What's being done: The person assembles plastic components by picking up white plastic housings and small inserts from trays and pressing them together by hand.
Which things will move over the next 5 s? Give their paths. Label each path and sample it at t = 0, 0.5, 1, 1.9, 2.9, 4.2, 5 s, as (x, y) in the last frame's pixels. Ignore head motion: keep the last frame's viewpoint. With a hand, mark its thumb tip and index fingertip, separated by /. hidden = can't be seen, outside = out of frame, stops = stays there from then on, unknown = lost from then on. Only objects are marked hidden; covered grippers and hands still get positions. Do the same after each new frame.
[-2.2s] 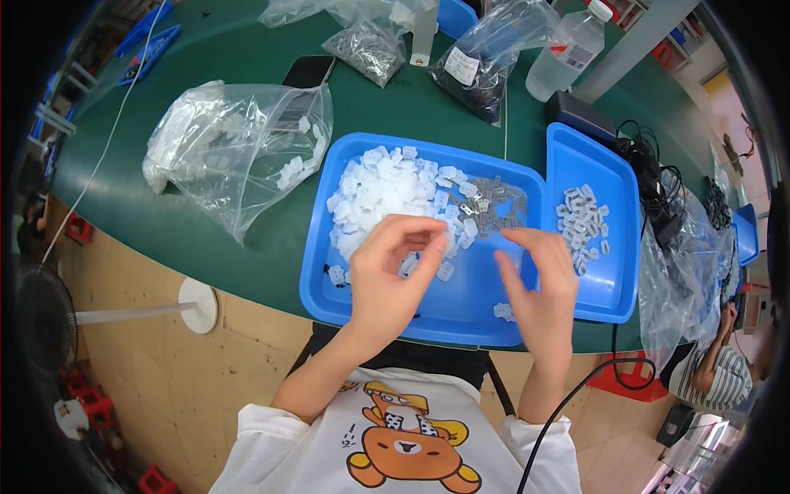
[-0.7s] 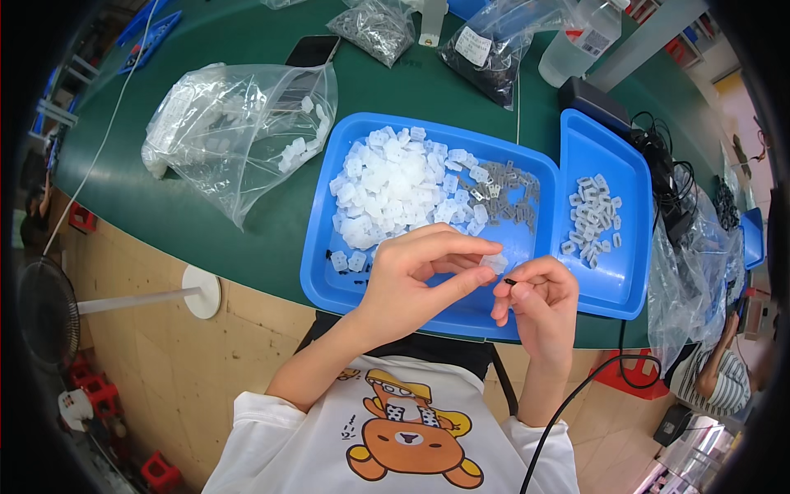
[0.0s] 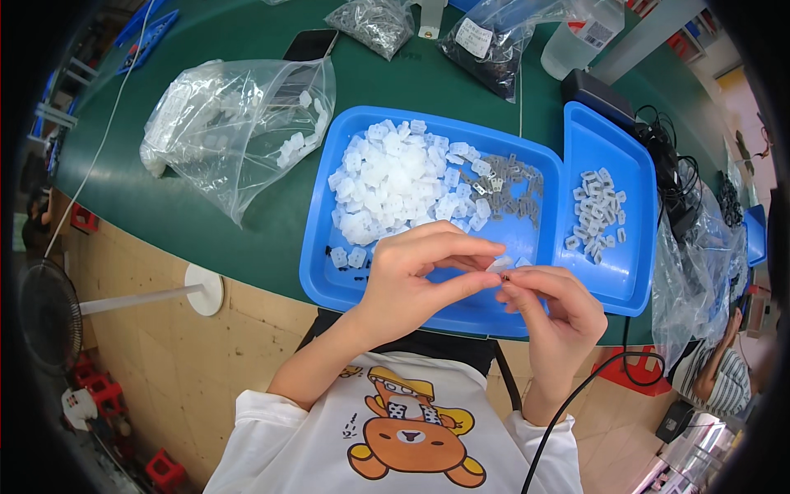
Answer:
translucent white plastic housing: (500, 264) (496, 268) (496, 262) (498, 266) (464, 244) (494, 261) (493, 270)
small black insert: (505, 278) (497, 271) (496, 267) (496, 271) (465, 248) (495, 258) (492, 268)
left hand: (482, 280)/(494, 247) (484, 283)/(492, 254) (484, 277)/(492, 251) (480, 272)/(489, 255) (456, 249)/(459, 229) (484, 272)/(497, 239) (484, 274)/(498, 250)
right hand: (507, 287)/(513, 273) (503, 280)/(509, 266) (507, 274)/(510, 262) (496, 279)/(510, 251) (555, 234)/(557, 219) (517, 271)/(518, 253) (512, 272)/(513, 244)

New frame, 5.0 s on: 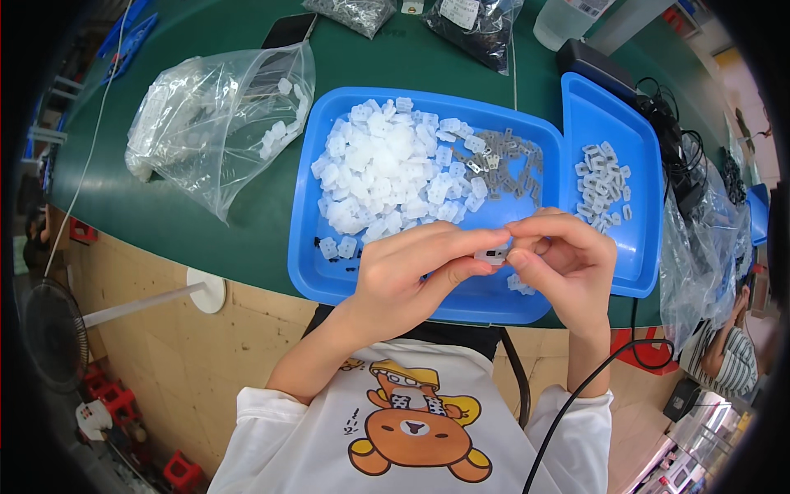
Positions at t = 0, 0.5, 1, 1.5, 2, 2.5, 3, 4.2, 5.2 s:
translucent white plastic housing: (491, 256) (494, 257) (492, 256) (501, 256) (577, 235) hidden hidden hidden hidden
translucent white plastic housing: (526, 249) (526, 249) (526, 249) (526, 249) (526, 249) (496, 241) (428, 197) (487, 236) (492, 244)
left hand: (482, 261)/(496, 234) (483, 262)/(502, 234) (485, 265)/(502, 235) (489, 269)/(510, 239) (468, 234)/(489, 198) (478, 236)/(496, 209) (434, 206)/(438, 170) (477, 247)/(488, 223) (469, 251)/(482, 233)
right hand: (512, 257)/(511, 227) (512, 259)/(508, 247) (507, 259)/(508, 248) (520, 258)/(523, 251) (574, 244)/(585, 229) (511, 248)/(519, 242) (445, 287)/(449, 280) (507, 257)/(513, 241) (490, 250)/(500, 231)

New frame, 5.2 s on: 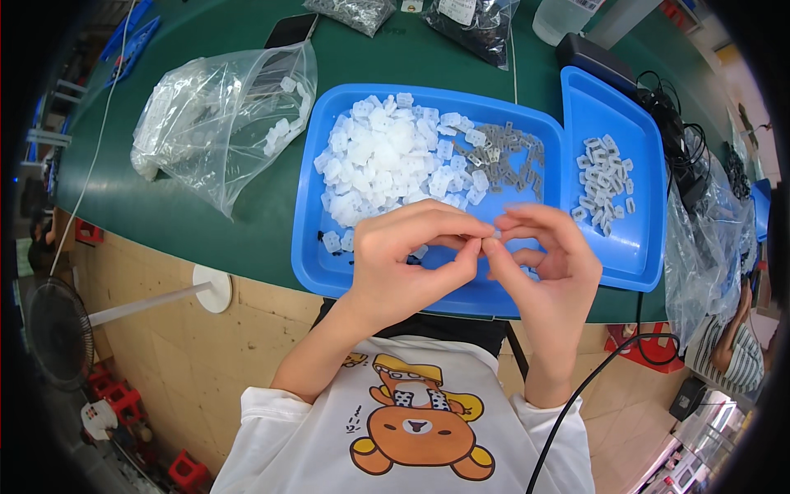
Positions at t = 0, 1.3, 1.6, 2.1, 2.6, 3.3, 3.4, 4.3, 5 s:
translucent white plastic housing: (492, 235) (480, 234) (483, 236) (468, 213) (470, 214) (490, 247) (491, 248) (495, 261) (489, 267)
small black insert: hidden hidden hidden hidden (470, 216) (493, 247) (493, 248) (494, 258) (489, 266)
small slotted metal plate: hidden hidden hidden hidden (517, 177) (519, 260) (514, 261) (506, 261) (498, 268)
left hand: (471, 242)/(483, 223) (463, 240)/(468, 225) (476, 242)/(478, 224) (467, 223)/(478, 209) (466, 222)/(476, 198) (484, 267)/(488, 229) (482, 271)/(485, 229) (487, 273)/(495, 239) (481, 281)/(489, 247)
right hand: (491, 241)/(501, 222) (480, 238)/(487, 222) (492, 246)/(497, 222) (532, 186)/(531, 173) (527, 192)/(530, 185) (523, 262)/(522, 254) (522, 264)/(521, 256) (519, 259)/(511, 253) (507, 266)/(506, 264)

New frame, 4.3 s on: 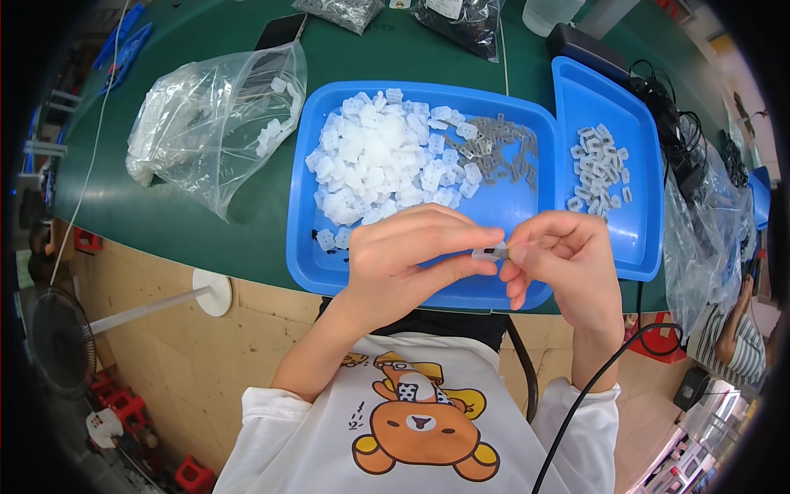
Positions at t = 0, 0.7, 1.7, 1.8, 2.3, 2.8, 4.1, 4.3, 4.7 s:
translucent white plastic housing: (535, 255) (535, 255) (535, 255) (535, 255) (535, 255) (535, 255) (483, 251) (483, 255) (477, 257)
left hand: (482, 266)/(489, 231) (476, 274)/(483, 239) (478, 273)/(485, 242) (478, 272)/(485, 240) (475, 254)/(492, 204) (465, 222)/(479, 199) (480, 271)/(474, 237) (483, 275)/(474, 242) (473, 274)/(464, 237)
right hand: (514, 251)/(506, 245) (502, 258)/(500, 256) (489, 255)/(491, 253) (489, 253)/(492, 252) (594, 223)/(602, 215) (542, 259)/(547, 238) (501, 261)/(493, 229) (500, 262)/(492, 235) (505, 254)/(498, 229)

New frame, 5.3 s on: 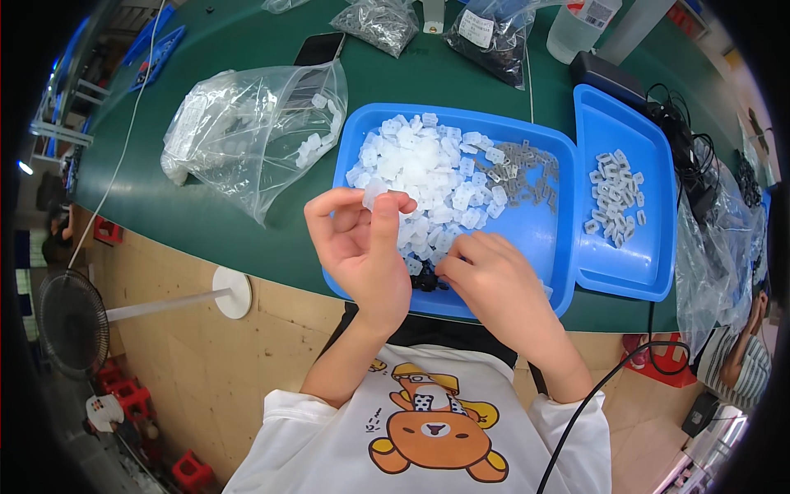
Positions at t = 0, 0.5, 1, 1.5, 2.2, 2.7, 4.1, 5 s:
translucent white plastic housing: (374, 194) (481, 238) (510, 261) (515, 270) (516, 265) (514, 265) (492, 244) (479, 233)
small black insert: hidden (516, 256) (524, 270) (519, 272) (517, 270) (517, 268) (493, 248) hidden
left hand: (382, 197)/(354, 190) (486, 247)/(472, 223) (504, 280)/(504, 246) (507, 284)/(510, 259) (503, 282)/(508, 258) (496, 273)/(506, 250) (483, 252)/(484, 237) (475, 239)/(473, 223)
right hand: (459, 282)/(453, 274) (512, 265)/(513, 247) (533, 270)/(538, 254) (513, 283)/(525, 267) (516, 270)/(521, 250) (513, 277)/(521, 253) (493, 257)/(499, 239) (560, 199)/(561, 192)

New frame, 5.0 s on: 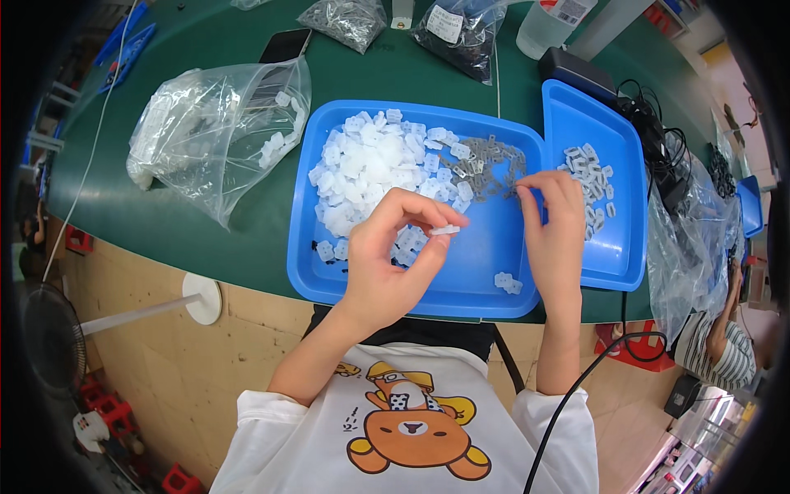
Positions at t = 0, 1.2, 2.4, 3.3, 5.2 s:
translucent white plastic housing: (446, 230) (482, 245) (485, 256) (484, 259) (477, 264)
small black insert: hidden (483, 245) (485, 256) (485, 258) (480, 263)
small slotted metal plate: (512, 189) hidden (499, 257) (493, 260) hidden
left hand: (441, 236)/(439, 220) (475, 263)/(477, 227) (473, 270)/(483, 239) (472, 273)/(483, 243) (474, 273)/(485, 247)
right hand: (527, 193)/(528, 186) (517, 258)/(509, 234) (503, 264)/(505, 250) (496, 265)/(503, 247) (490, 262)/(497, 258)

